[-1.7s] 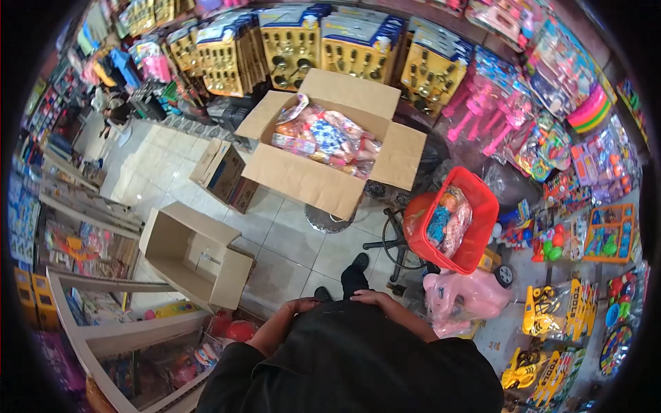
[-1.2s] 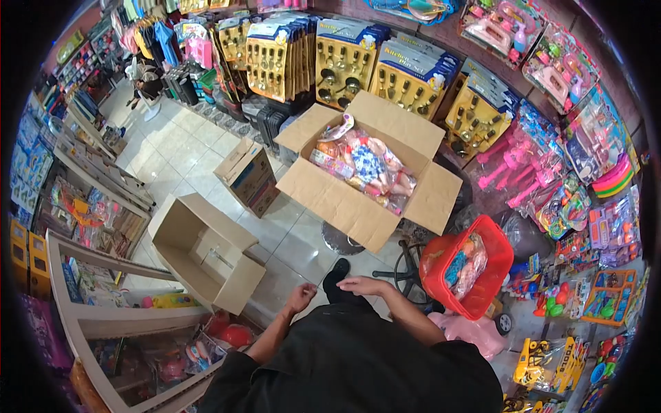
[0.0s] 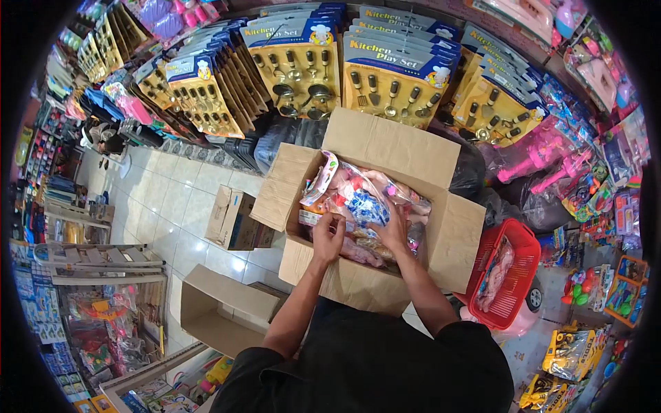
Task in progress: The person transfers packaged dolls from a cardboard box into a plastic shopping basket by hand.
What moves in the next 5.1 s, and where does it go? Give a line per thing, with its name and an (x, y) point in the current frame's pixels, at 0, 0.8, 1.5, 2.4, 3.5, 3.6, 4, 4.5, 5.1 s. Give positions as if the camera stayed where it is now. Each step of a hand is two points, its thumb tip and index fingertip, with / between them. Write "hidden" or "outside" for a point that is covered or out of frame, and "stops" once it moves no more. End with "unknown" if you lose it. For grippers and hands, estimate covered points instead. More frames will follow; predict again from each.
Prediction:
bagged doll in blue floral skirt: (359, 201) (382, 210) (304, 216) (298, 220) (334, 223) (343, 226) (398, 260) (486, 308) (500, 293)
bagged orange-haired doll in gold dress: hidden (324, 202) (353, 211) (350, 208) (396, 226) (410, 235) (460, 297) (516, 336) (539, 327)
left hand: (342, 220)/(341, 220) (336, 218)/(337, 214) (294, 233)/(293, 213) (284, 232)/(294, 218) (330, 237)/(321, 210) (338, 241)/(331, 214) (396, 284)/(396, 246) (482, 342)/(487, 305) (496, 326)/(496, 304)
right hand: (369, 226)/(387, 199) (401, 238)/(416, 222) (364, 218)/(370, 204) (365, 234)/(374, 198) (417, 262)/(440, 228) (424, 273)/(453, 239) (445, 326)/(478, 294) (498, 356)/(515, 333) (507, 361)/(538, 320)

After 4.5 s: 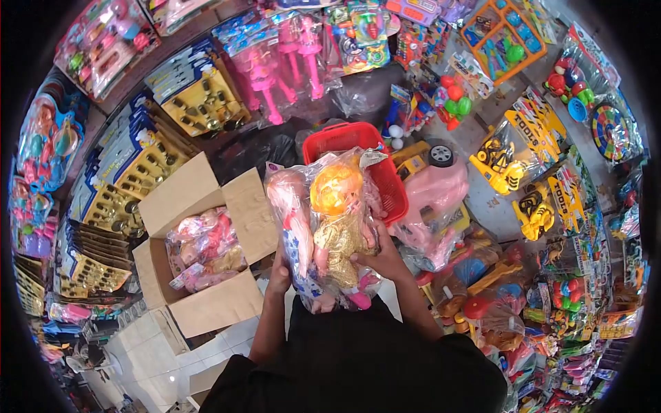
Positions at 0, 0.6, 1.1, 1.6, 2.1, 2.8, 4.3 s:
bagged doll in blue floral skirt: (295, 233) (312, 208) (319, 190) (336, 180) (338, 188) stops
bagged orange-haired doll in gold dress: (341, 227) (351, 199) (366, 170) (367, 163) (366, 174) stops
left hand: (280, 270)/(295, 230) (306, 241)/(323, 216) (327, 208)/(318, 186) (357, 184)/(325, 167) (359, 197)/(322, 185) (359, 186)/(335, 163) (351, 204)/(337, 176)
right hand: (351, 258)/(362, 220) (361, 256)/(369, 183) (368, 200)/(375, 156) (373, 175)/(375, 148) (362, 193)/(370, 165) (363, 184)/(366, 153) (369, 200)/(362, 174)

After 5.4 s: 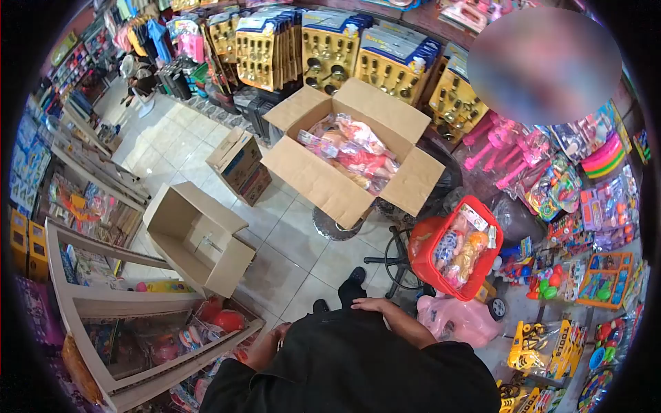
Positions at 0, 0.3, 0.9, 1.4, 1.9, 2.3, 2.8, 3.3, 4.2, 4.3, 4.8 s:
bagged baby doll in orange floral outfit: (362, 135) (362, 135) (362, 135) (362, 135) (363, 137) (364, 110) (322, 119) (309, 129) stops
bagged blonde doll in red dress: (351, 156) (351, 156) (351, 156) (351, 156) (351, 156) (351, 156) (351, 156) (353, 152) (354, 152) (352, 150) (361, 135)
left hand: (297, 338)/(300, 325) (296, 299)/(295, 300) (334, 136)/(336, 136) (344, 148)/(342, 147) (343, 144)/(341, 136) (346, 126)/(348, 104) (309, 119)/(314, 115) (293, 126)/(300, 117) stops
right hand: (349, 307)/(352, 302) (334, 274)/(333, 273) (374, 145)/(371, 147) (384, 148)/(379, 157) (393, 146)/(386, 147) (391, 116)/(387, 114) (370, 136)/(372, 135) (363, 155)/(379, 145) (361, 149)/(371, 147) (359, 148)/(370, 143) (377, 138)/(383, 134)

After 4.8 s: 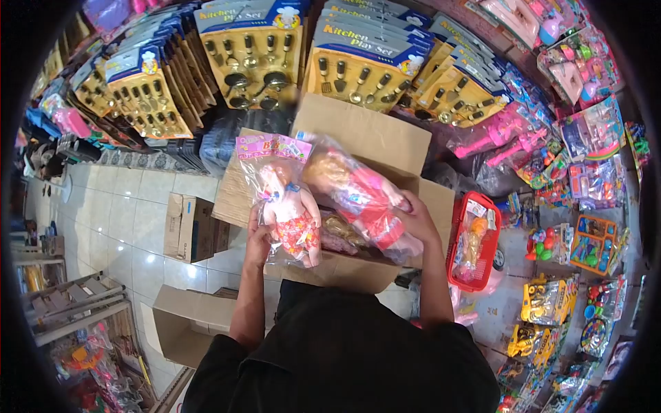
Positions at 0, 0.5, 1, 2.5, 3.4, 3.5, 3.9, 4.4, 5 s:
bagged baby doll in orange floral outfit: (289, 212) (337, 214) (427, 265) (471, 247) (473, 241) (469, 241) (475, 240) (471, 237) (471, 235)
bagged blonde doll in red dress: (359, 196) (423, 231) (504, 299) (496, 249) (508, 247) (500, 244) (495, 240) (492, 240) (488, 240)
left hand: (271, 228)/(263, 198) (317, 218)/(325, 197) (427, 278)/(423, 258) (474, 239)/(473, 234) (476, 232)/(476, 228) (475, 234)/(472, 226) (481, 248)/(479, 225) (477, 252)/(477, 226) (477, 254)/(476, 234)
right hand: (392, 209)/(393, 196) (417, 266)/(430, 232) (469, 314)/(483, 288) (492, 257)/(497, 249) (499, 247)/(511, 237) (490, 245)/(501, 233) (486, 247)/(495, 234) stops

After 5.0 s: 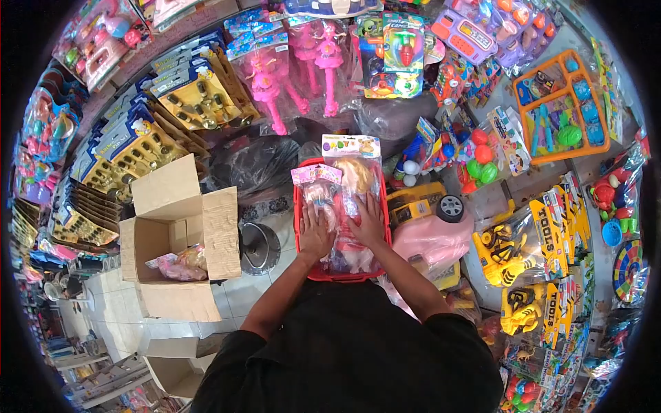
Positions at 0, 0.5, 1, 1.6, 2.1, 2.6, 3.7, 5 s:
bagged baby doll in pale pink outfit: (178, 271) (178, 271) (178, 271) (178, 271) (178, 271) (178, 271) (179, 269) (154, 243)
left hand: (336, 231)/(320, 208) (331, 233)/(320, 213) (332, 235)/(319, 210) (285, 368)/(288, 359) (280, 380)/(283, 370) (259, 372)/(262, 366) (157, 274)/(156, 273) (142, 253)/(139, 245)
right hand: (349, 218)/(358, 196) (346, 235)/(355, 211) (346, 232)/(356, 208) (311, 342)/(315, 338) (286, 360)/(289, 347) (245, 354)/(248, 344) (178, 276)/(181, 263) (150, 262)/(147, 256)

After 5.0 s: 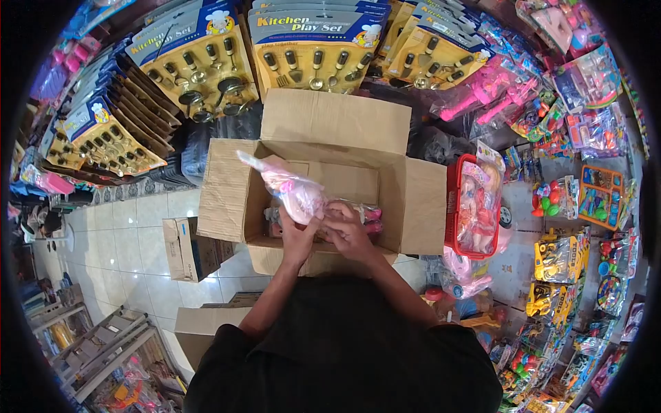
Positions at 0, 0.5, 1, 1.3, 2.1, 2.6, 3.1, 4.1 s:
bagged baby doll in pale pink outfit: (294, 193) (275, 208) (275, 214) (267, 215) (360, 216) (431, 268) (449, 259) (450, 212)
bagged orange-haired doll in gold dress: (353, 218) (331, 220) (332, 219) (330, 200) (417, 223) (477, 279) (489, 279) (478, 206)
left hand: (316, 212)/(297, 196) (261, 222)/(253, 203) (252, 224)/(250, 215) (239, 226)/(237, 216) (354, 221)/(344, 191) (449, 291)/(442, 258) (467, 278)/(459, 254) (469, 226)/(453, 202)
right hand: (325, 227)/(318, 217) (337, 209)/(339, 191) (333, 220)/(337, 204) (342, 203)/(352, 185) (437, 248)/(424, 213) (484, 292)/(483, 266) (494, 290)/(495, 277) (479, 212)/(485, 202)

